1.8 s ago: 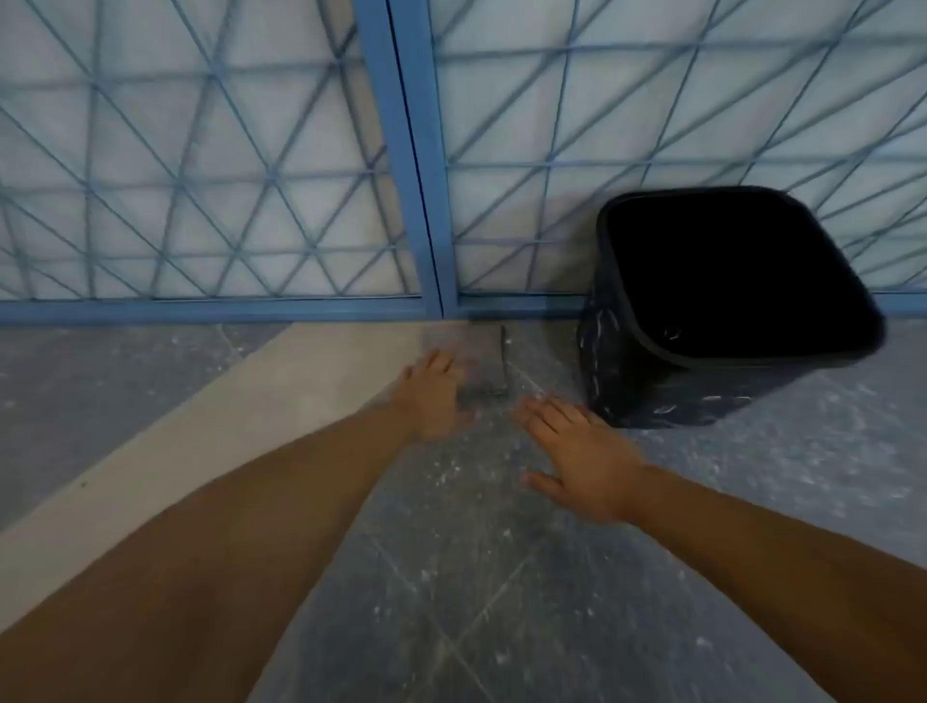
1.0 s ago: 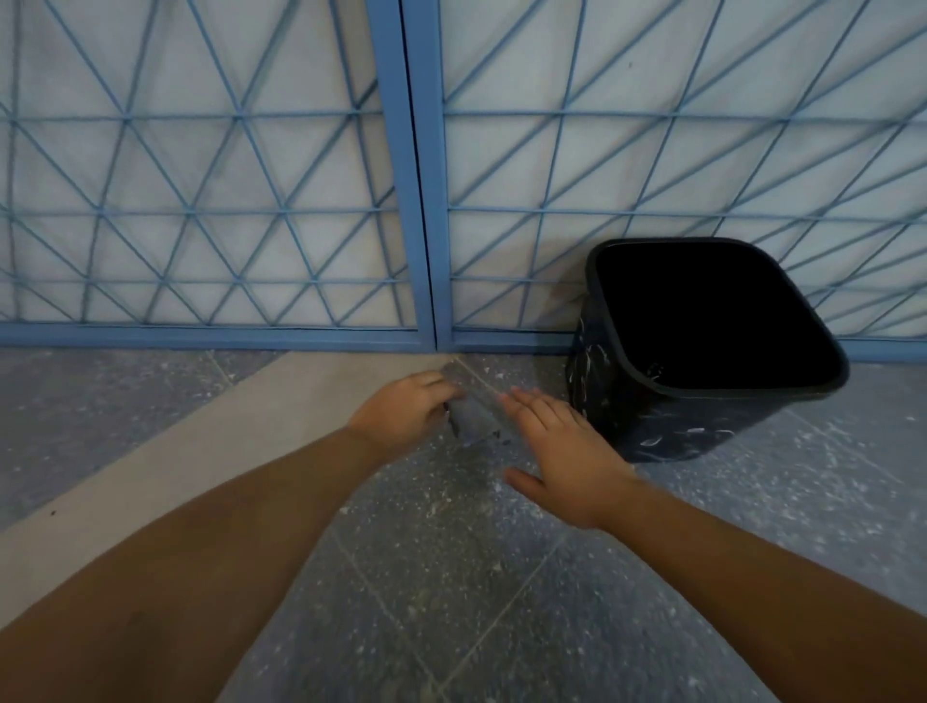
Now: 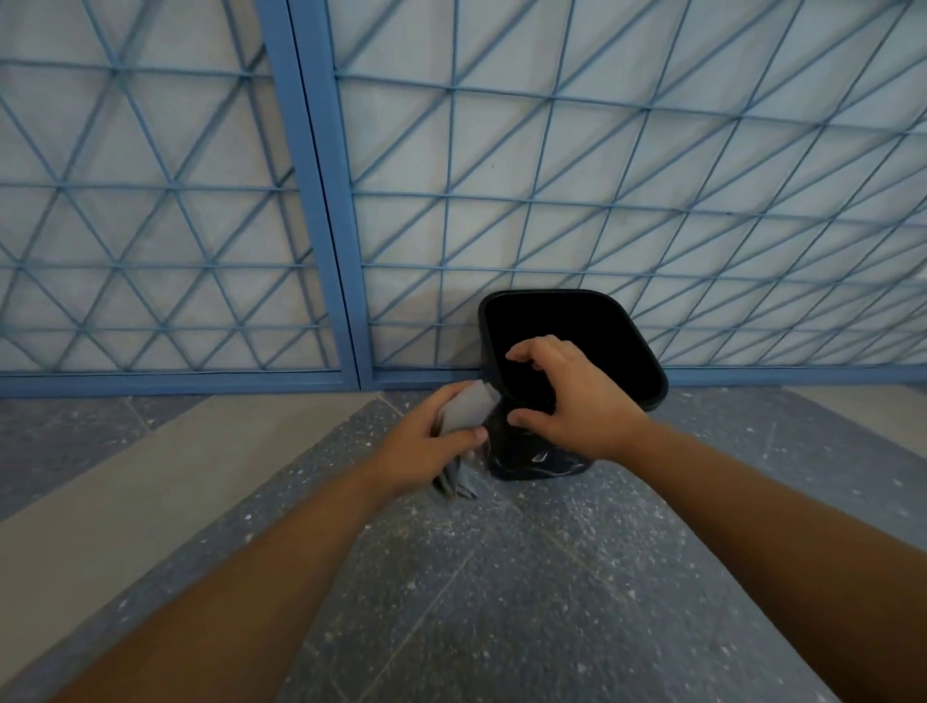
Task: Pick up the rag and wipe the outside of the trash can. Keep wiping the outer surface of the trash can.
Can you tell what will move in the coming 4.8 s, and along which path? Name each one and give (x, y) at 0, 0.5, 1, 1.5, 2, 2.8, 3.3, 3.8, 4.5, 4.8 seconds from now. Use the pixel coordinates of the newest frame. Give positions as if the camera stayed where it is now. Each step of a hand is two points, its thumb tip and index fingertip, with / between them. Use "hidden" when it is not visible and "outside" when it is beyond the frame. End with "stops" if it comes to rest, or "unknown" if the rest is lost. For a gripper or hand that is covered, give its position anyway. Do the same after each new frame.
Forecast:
gray rag: (463, 428) (429, 416) (432, 450) (440, 395) (430, 366) (424, 364) (422, 383) (422, 386) (419, 377) (418, 375)
black square trash can: (568, 374) (563, 375) (536, 388) (535, 383) (532, 381) (529, 382) stops
left hand: (486, 429)/(484, 383) (442, 382)/(428, 388) (400, 408)/(416, 424) (435, 390)/(473, 384) (438, 368)/(463, 368) (433, 365)/(464, 366) (435, 373)/(466, 385) (433, 381)/(468, 385) (429, 376)/(465, 378) (430, 373)/(465, 378)
right hand: (508, 419)/(509, 358) (490, 391)/(508, 389) (462, 433)/(481, 424) (452, 432)/(470, 430) (449, 432)/(470, 431) (448, 435)/(468, 434) stops

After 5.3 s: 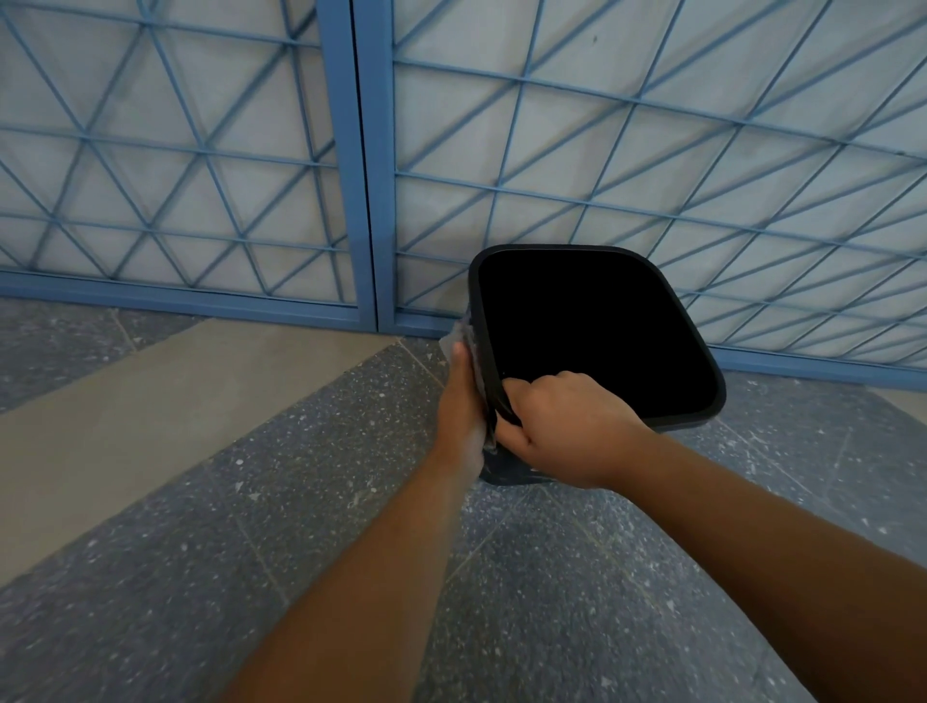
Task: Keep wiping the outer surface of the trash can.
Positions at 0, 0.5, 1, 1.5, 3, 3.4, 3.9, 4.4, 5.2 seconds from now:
gray rag: (458, 342) (454, 323) (453, 328) (450, 324) (453, 338) (454, 319) (454, 363) (454, 343) (451, 374)
left hand: (466, 339)/(510, 353) (471, 316)/(516, 323) (471, 329)/(513, 337) (470, 321)/(511, 335) (470, 334)/(509, 348) (472, 330)/(508, 342) (464, 355)/(506, 362) (466, 351)/(505, 363) (466, 370)/(503, 375)

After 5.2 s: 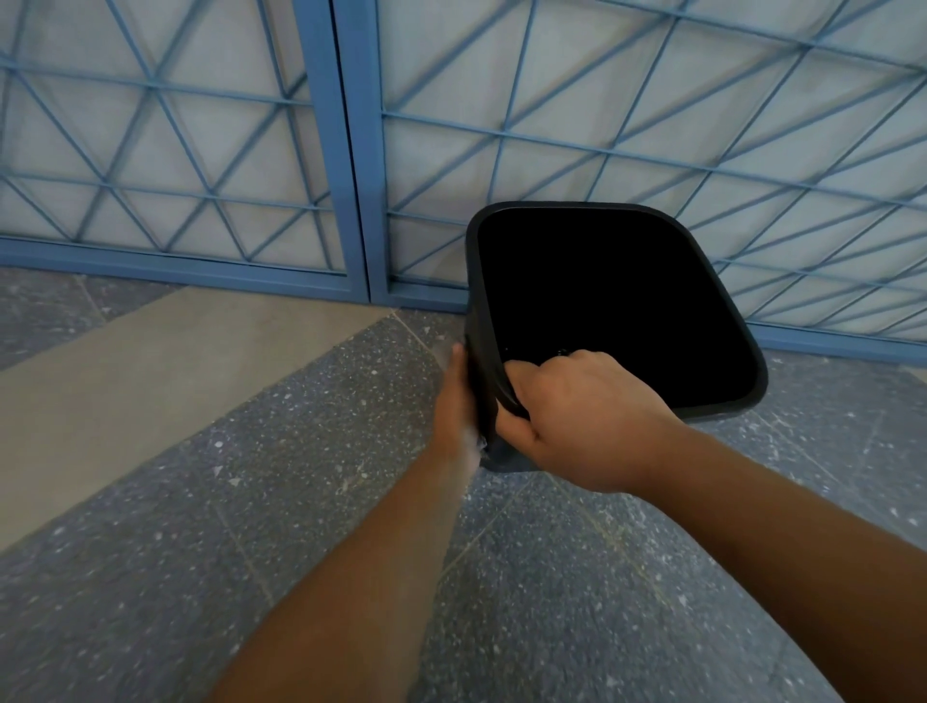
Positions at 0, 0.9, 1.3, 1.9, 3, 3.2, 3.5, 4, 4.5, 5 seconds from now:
gray rag: (449, 351) (455, 349) (452, 359) (455, 363) (448, 365) (450, 302) (448, 320) (454, 338) (452, 323) (455, 325)
left hand: (465, 347)/(506, 352) (463, 354)/(508, 361) (463, 353)/(506, 362) (469, 367)/(512, 367) (459, 350)/(502, 367) (467, 305)/(513, 319) (466, 323)/(507, 335) (468, 354)/(517, 360) (465, 336)/(512, 337) (466, 328)/(501, 329)

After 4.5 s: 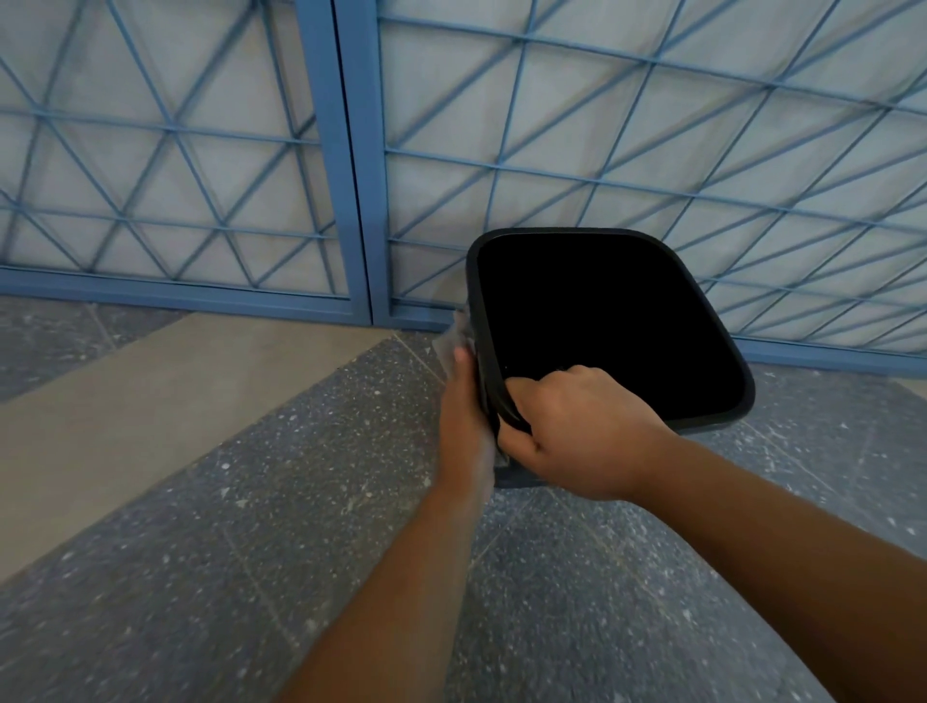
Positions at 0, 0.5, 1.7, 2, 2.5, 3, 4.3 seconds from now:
gray rag: (453, 344) (456, 345) (468, 397) (458, 425) (418, 394) (386, 375) (450, 342)
black square trash can: (603, 346) (600, 343) (599, 352) (593, 360) (599, 378) (600, 389) (600, 378)
left hand: (465, 356)/(511, 356) (467, 348)/(500, 349) (478, 396)/(499, 385) (454, 390)/(483, 415) (397, 342)/(426, 358) (363, 354)/(372, 352) (461, 345)/(504, 333)
right hand: (490, 411)/(523, 419) (487, 412)/(520, 420) (483, 414)/(527, 426) (488, 418)/(531, 426) (602, 455)/(610, 430) (503, 383)/(534, 377) (473, 446)/(513, 458)

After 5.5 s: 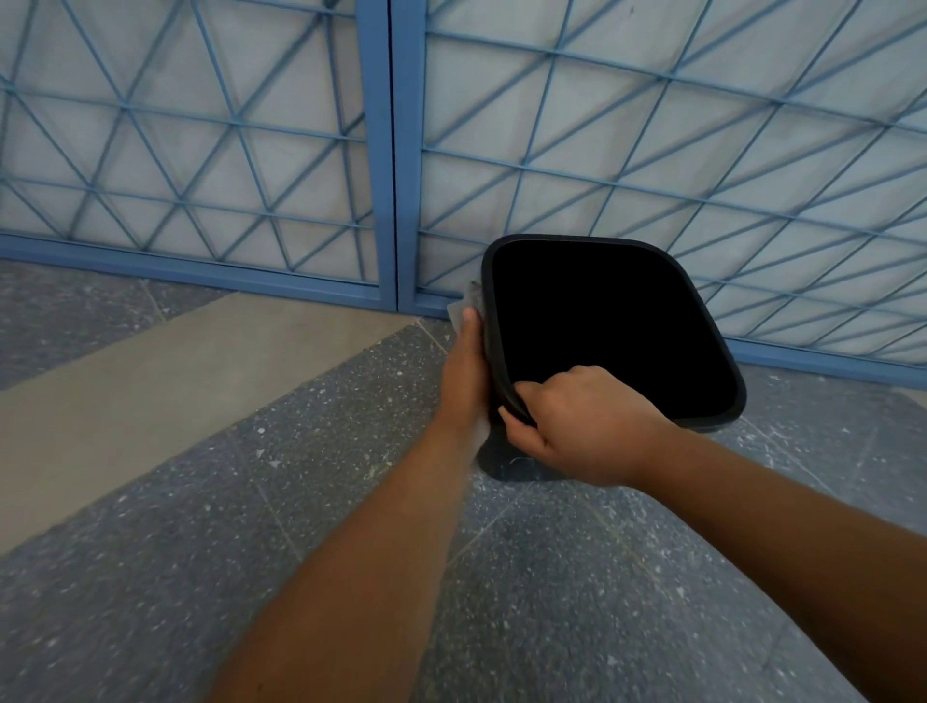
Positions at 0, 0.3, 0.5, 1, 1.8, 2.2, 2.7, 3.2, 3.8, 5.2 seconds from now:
gray rag: (465, 309) (467, 312) (468, 328) (464, 335) (462, 310) (463, 326) (459, 330) (463, 346) (459, 307) (459, 309)
left hand: (478, 309)/(519, 326) (478, 318)/(520, 330) (481, 330)/(518, 336) (478, 339)/(518, 332) (480, 318)/(518, 324) (475, 330)/(521, 334) (472, 333)/(514, 341) (475, 346)/(516, 346) (475, 307)/(511, 313) (475, 317)/(516, 316)

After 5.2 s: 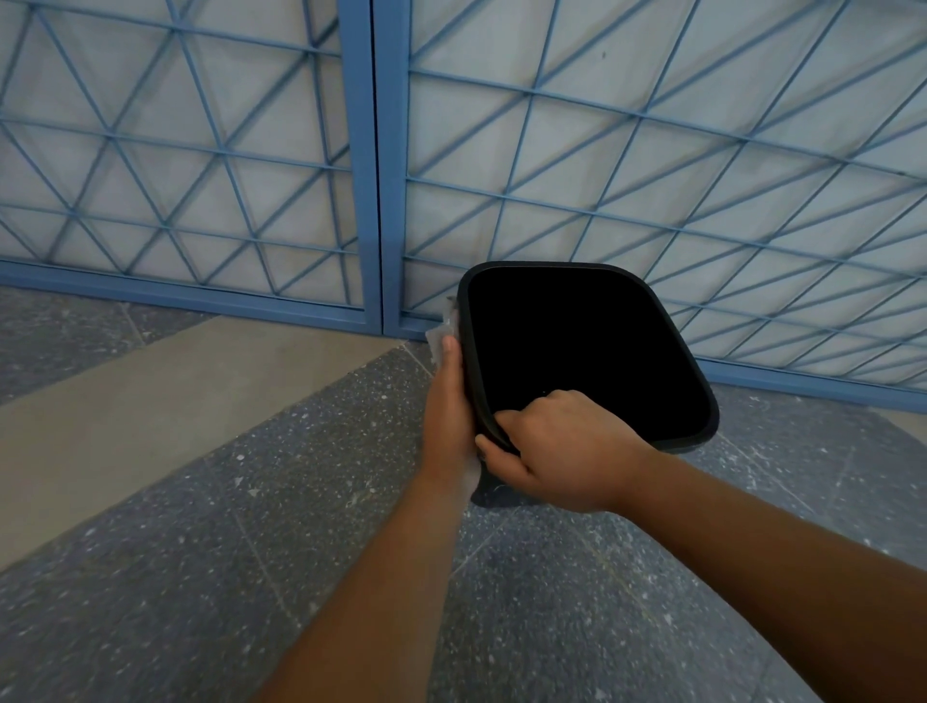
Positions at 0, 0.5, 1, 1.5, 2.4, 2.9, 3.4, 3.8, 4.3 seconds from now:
gray rag: (442, 335) (440, 346) (445, 364) (442, 420) (439, 400) (437, 366) (434, 384) (439, 368) (438, 399)
left hand: (457, 342)/(498, 342) (457, 341)/(496, 347) (456, 367)/(493, 370) (452, 415)/(481, 418) (450, 398)/(489, 402) (452, 371)/(484, 376) (451, 374)/(493, 383) (454, 372)/(495, 378) (448, 389)/(486, 393)

